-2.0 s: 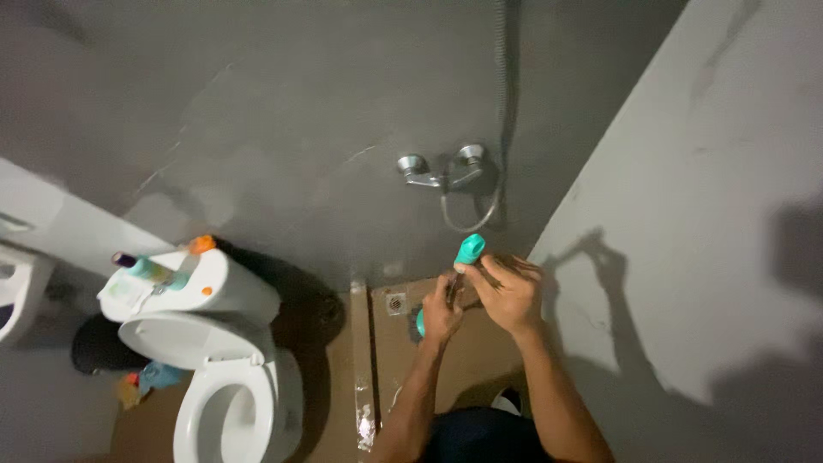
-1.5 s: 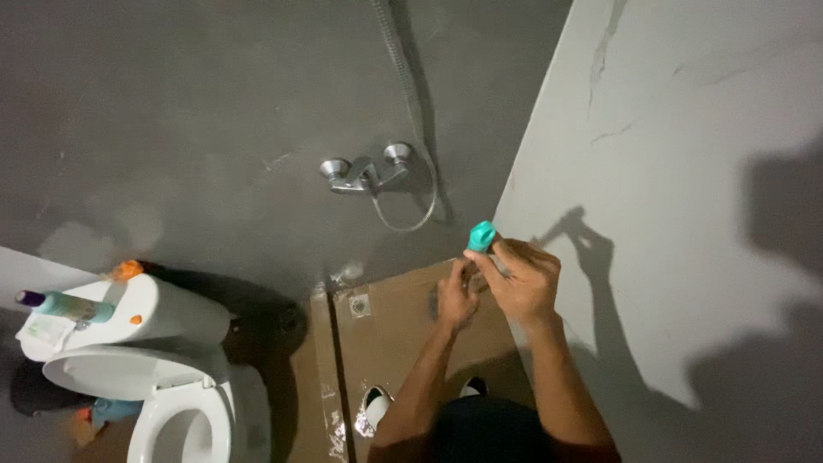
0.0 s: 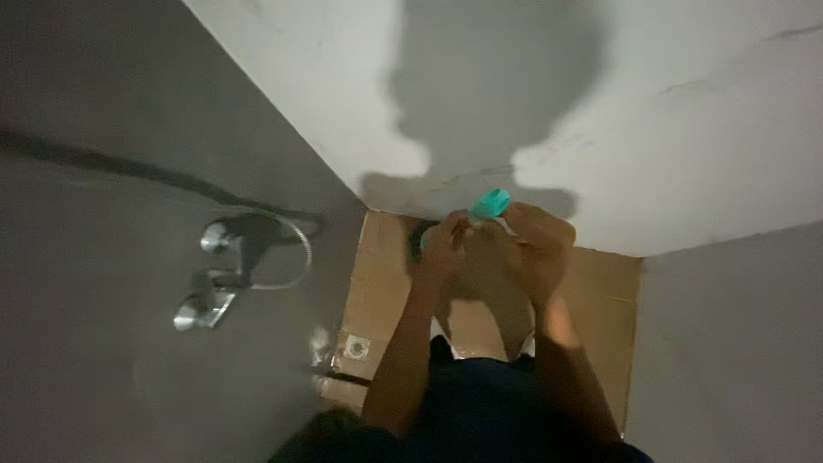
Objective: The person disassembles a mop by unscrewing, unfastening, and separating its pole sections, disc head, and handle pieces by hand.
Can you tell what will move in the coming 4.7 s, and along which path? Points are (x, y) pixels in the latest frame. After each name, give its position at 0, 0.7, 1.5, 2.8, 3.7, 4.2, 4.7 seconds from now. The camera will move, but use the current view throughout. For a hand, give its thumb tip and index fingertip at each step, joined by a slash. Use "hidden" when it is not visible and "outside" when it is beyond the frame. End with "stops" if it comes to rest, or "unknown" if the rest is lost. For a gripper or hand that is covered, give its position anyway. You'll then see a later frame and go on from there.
mop with teal handle and disc head: (468, 223) (720, 261) outside (395, 233) (541, 262) (729, 300) (766, 313)
left hand: (454, 239)/(457, 218) (669, 265)/(674, 247) (777, 272)/(780, 247) (404, 244)/(404, 230) (532, 258)/(531, 252) (681, 294)/(684, 287) (716, 313)/(717, 305)
right hand: (487, 222)/(495, 214) (813, 273)/outside outside (381, 244)/(386, 224) (556, 278)/(568, 268) (809, 326)/outside outside

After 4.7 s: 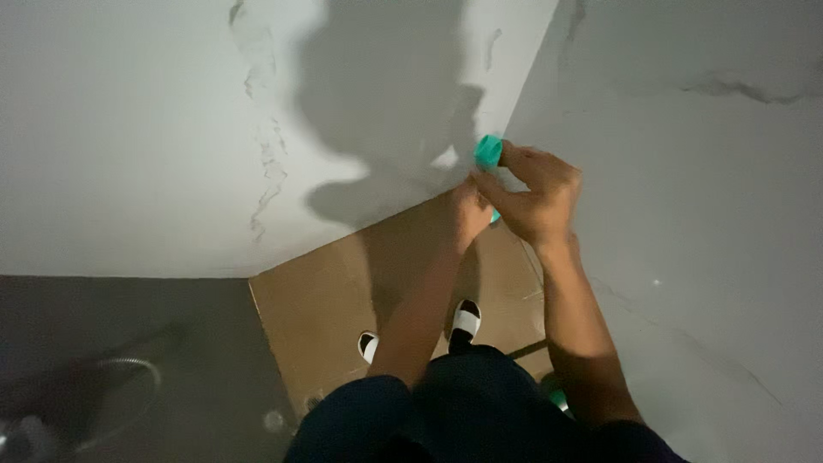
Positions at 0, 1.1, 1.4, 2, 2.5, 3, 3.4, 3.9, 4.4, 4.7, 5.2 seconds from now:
mop with teal handle and disc head: (485, 171) (192, 297) (143, 328) (156, 310) (296, 237) (444, 182) (482, 158) (419, 202) (248, 269) (173, 320) (151, 337)
left hand: (493, 187)/(488, 180) (237, 296)/(225, 282) (205, 316)/(181, 308) (211, 300)/(192, 289) (330, 235)/(323, 219) (447, 194)/(442, 179) (489, 175)/(481, 159) (437, 206)/(432, 182) (294, 266)/(278, 243) (230, 306)/(195, 292) (203, 320)/(184, 308)
right hand: (478, 164)/(495, 150) (125, 326)/(112, 310) (62, 376)/(50, 351) (90, 342)/(77, 324) (243, 268)/(244, 249) (425, 194)/(436, 184) (473, 160)/(492, 155) (373, 220)/(386, 202) (174, 312)/(165, 288) (89, 375)/(76, 353) (89, 378)/(85, 356)

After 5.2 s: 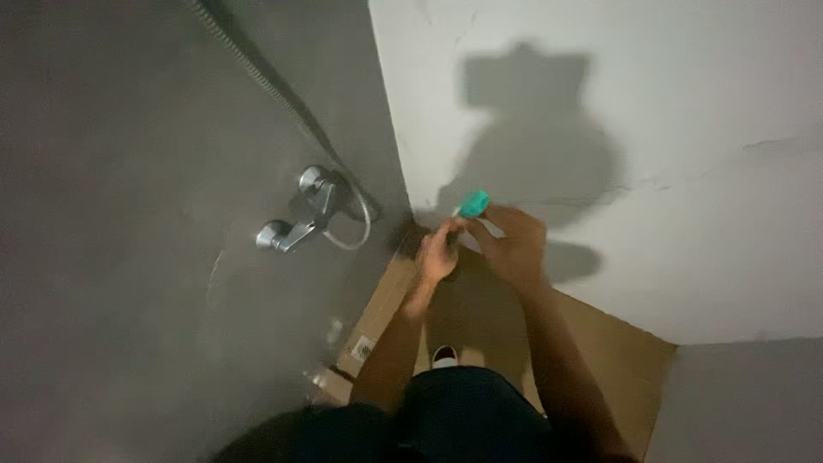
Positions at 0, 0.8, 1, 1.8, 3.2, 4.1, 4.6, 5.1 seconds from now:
mop with teal handle and disc head: (458, 224) (676, 296) (751, 331) (800, 366) (489, 232) (768, 348) outside (751, 344)
left hand: (455, 240)/(458, 221) (641, 308)/(643, 295) (712, 343)/(712, 328) (732, 367)/(728, 353) (478, 247)/(482, 230) (692, 343)/(709, 327) (737, 377)/(757, 366) (671, 344)/(690, 331)
right hand: (464, 221)/(473, 206) (724, 293)/(743, 284) outside outside (508, 233)/(518, 220) outside outside outside

